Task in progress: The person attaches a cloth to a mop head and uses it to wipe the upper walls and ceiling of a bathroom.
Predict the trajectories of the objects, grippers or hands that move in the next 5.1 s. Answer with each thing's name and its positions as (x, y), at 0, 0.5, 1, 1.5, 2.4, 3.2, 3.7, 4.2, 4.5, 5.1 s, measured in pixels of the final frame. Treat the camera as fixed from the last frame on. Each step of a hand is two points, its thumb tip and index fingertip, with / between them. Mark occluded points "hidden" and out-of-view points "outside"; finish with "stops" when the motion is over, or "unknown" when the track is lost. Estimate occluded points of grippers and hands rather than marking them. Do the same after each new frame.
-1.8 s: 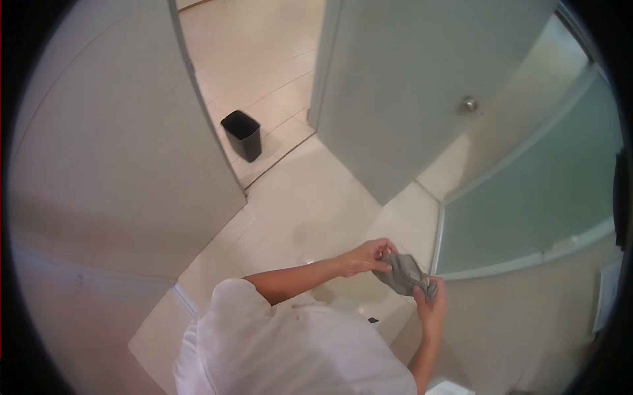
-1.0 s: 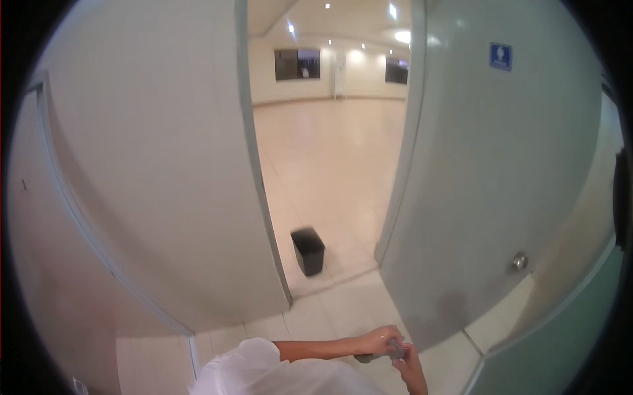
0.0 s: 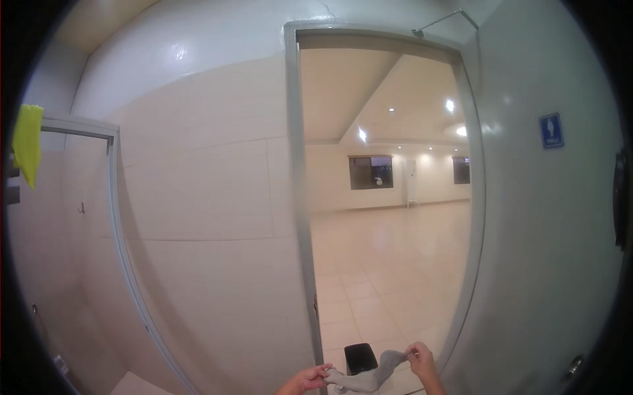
gray microfiber mop cloth: (368, 380) (353, 378) (357, 375) (376, 355) (400, 313) (411, 298) (418, 275) (424, 258) (428, 228) (485, 216)
left hand: (328, 372)/(332, 363) (310, 369)/(313, 359) (315, 354)/(317, 346) (337, 361)/(338, 349) (394, 303)/(403, 307) (394, 306)/(401, 305) (404, 264)/(410, 265) (414, 241)/(419, 242) (425, 227)/(429, 229) (492, 211)/(493, 213)
right hand: (410, 353)/(409, 349) (400, 364)/(399, 360) (410, 368)/(406, 369) (424, 340)/(426, 337) (441, 302)/(440, 302) (427, 281)/(429, 281) (444, 275)/(446, 279) (448, 273)/(448, 278) (445, 222)/(449, 222) (482, 220)/(487, 216)

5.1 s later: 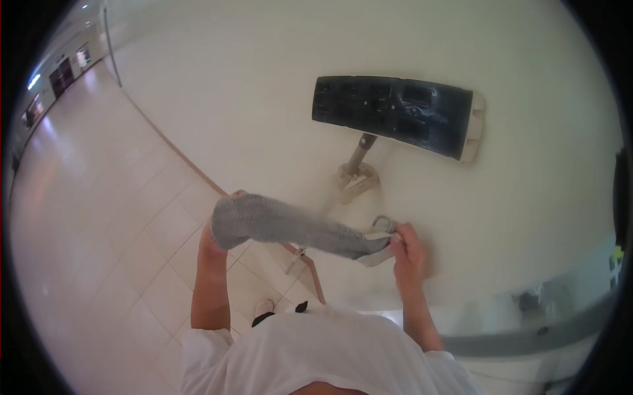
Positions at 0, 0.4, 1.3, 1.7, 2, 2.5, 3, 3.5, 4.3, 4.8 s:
gray microfiber mop cloth: (297, 227) (279, 188) (323, 140) (342, 145) (334, 137) (355, 129) (359, 119) (338, 125) (340, 134) (356, 143)
beige long-handled flat mop: (341, 197) (341, 197) (341, 197) (337, 204) (330, 204) (336, 198) (344, 197) (339, 204) (339, 205) (345, 196)
left hand: (235, 197)/(240, 196) (239, 161)/(242, 158) (304, 98)/(312, 94) (313, 112)/(327, 94) (304, 112)/(320, 91) (315, 110)/(311, 108) (323, 99)/(326, 105) (312, 85)/(317, 90) (328, 93)/(333, 95) (334, 92)/(337, 94)
right hand: (391, 235)/(388, 221) (377, 212)/(374, 205) (401, 159)/(398, 153) (439, 135)/(424, 146) (437, 125)/(425, 151) (454, 113)/(445, 137) (466, 125)/(459, 139) (456, 162)/(467, 156) (450, 156)/(448, 149) (423, 193)/(421, 192)

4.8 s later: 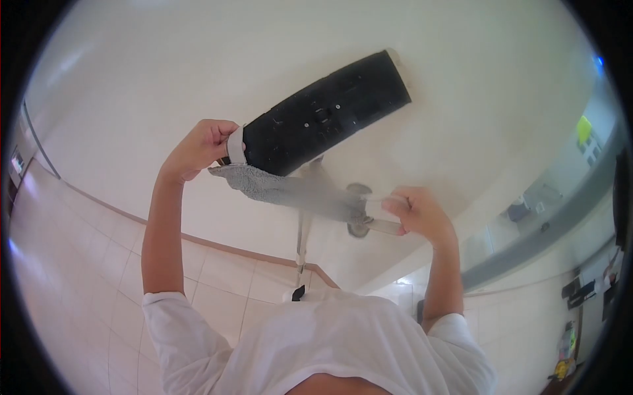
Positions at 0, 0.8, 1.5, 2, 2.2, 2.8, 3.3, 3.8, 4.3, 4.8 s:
gray microfiber mop cloth: (294, 193) (334, 151) (386, 162) (383, 145) (364, 143) (370, 151) (346, 172) (353, 154) (361, 146) (362, 124)
beige long-handled flat mop: (305, 222) (301, 239) (297, 292) (294, 278) (302, 273) (321, 294) (312, 303) (302, 293) (298, 293) (293, 300)
left hand: (243, 145)/(247, 144) (216, 152)/(232, 127) (394, 141)/(381, 106) (373, 105)/(366, 86) (366, 94)/(357, 74) (375, 99)/(349, 74) (375, 131)/(353, 102) (363, 109)/(339, 85) (369, 103)/(343, 83) (352, 72)/(349, 53)
right hand: (385, 208)/(382, 204) (449, 104)/(453, 100) (458, 106)/(463, 113) (463, 122)/(470, 120) (439, 153)/(443, 135) (480, 132)/(473, 136) (423, 169)/(417, 141) (453, 146)/(466, 125) (456, 136)/(476, 117) (468, 68)/(460, 56)

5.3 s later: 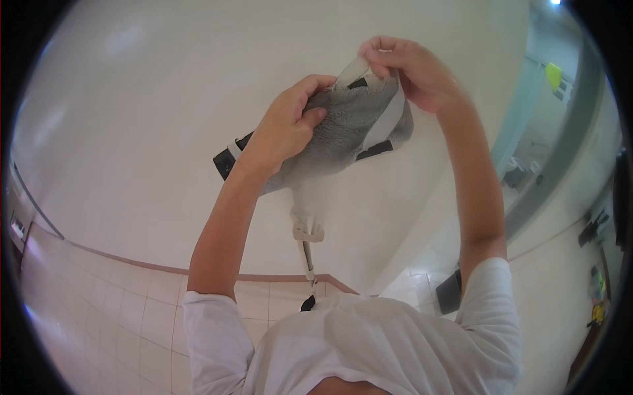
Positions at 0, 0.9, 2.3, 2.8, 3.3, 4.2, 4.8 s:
gray microfiber mop cloth: (331, 138) (333, 161) (292, 147) (289, 145) (294, 132) (297, 134) (297, 137)
beige long-handled flat mop: (306, 252) (310, 253) (289, 235) (296, 235) (309, 227) (312, 226) (314, 235)
left hand: (322, 109)/(339, 82) (332, 126)/(349, 96) (233, 180)/(214, 168) (198, 138)/(198, 139) (193, 117)/(192, 121) (194, 144)/(188, 151) (183, 156)/(194, 146)
right hand: (371, 52)/(364, 56) (348, 148)/(338, 123) (366, 91)/(367, 91) (381, 93)/(382, 95) (389, 86)/(389, 90) (385, 96)/(389, 80) (386, 102)/(378, 107)

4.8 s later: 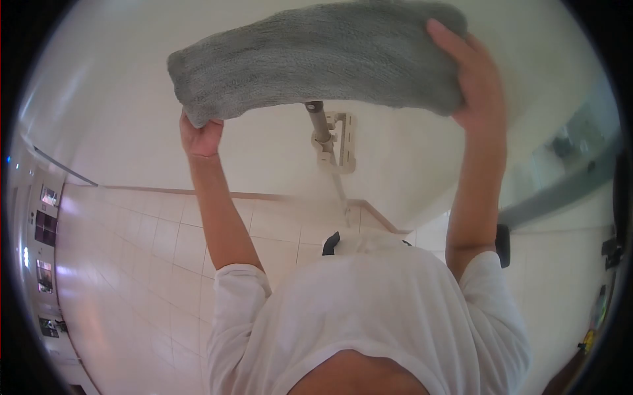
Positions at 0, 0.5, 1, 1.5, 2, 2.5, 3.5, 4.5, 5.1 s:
gray microfiber mop cloth: (316, 57) (311, 72) (205, 85) (155, 132) hidden hidden hidden hidden outside
beige long-handled flat mop: (335, 178) (326, 170) (306, 182) (307, 167) (316, 154) (371, 161) hidden (530, 148) (495, 35)
left hand: (187, 93)/(200, 79) (319, 116)/(314, 106) (292, 124)/(277, 143) (241, 99)/(238, 125) outside/(250, 51) unknown
right hand: (438, 19)/(426, 25) (388, 64)/(382, 47) (370, 137)/(360, 132) (343, 210)/(329, 180) (332, 218)/(327, 206) (360, 215)/(362, 190) (481, 308)/(486, 306) (457, 200)/(457, 204) (468, 121)/(469, 125)

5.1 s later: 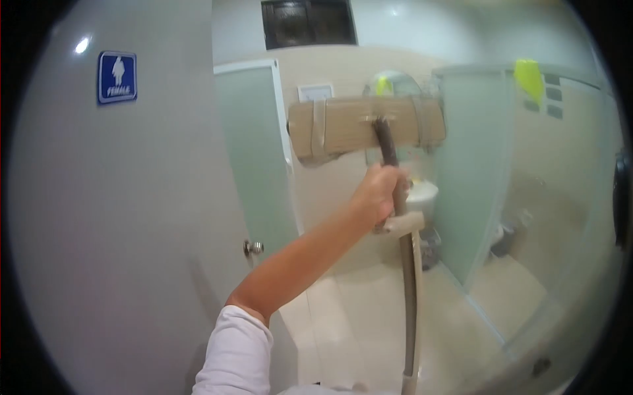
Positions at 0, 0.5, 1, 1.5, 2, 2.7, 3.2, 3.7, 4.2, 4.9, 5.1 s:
gray microfiber mop cloth: (316, 161) (306, 116) (289, 99) (273, 86) (260, 74) (275, 64) hidden hidden hidden hidden hidden
beige long-handled flat mop: (411, 286) (375, 195) (359, 129) (297, 114) (291, 114) (301, 109) (299, 83) (302, 73) (295, 67) (266, 61) (262, 59)
left hand: (406, 168)/(400, 167) (361, 106)/(360, 111) (351, 106)/(329, 97) (309, 132)/(297, 126) (305, 124)/(294, 120) (317, 119)/(306, 116) (308, 87)/(298, 85) (297, 55)/(294, 56) (294, 64)/(285, 65) (272, 73)/(260, 62) (269, 71)/(256, 60)
right hand: (397, 376)/(399, 378) (390, 308)/(393, 310) (369, 234)/(372, 237) (317, 177)/(318, 184) (319, 165)/(321, 169) (353, 178)/(348, 171) (340, 152)/(337, 146) (322, 112)/(320, 107) (317, 133)/(315, 126) (275, 89)/(274, 83) (272, 88)/(272, 81)

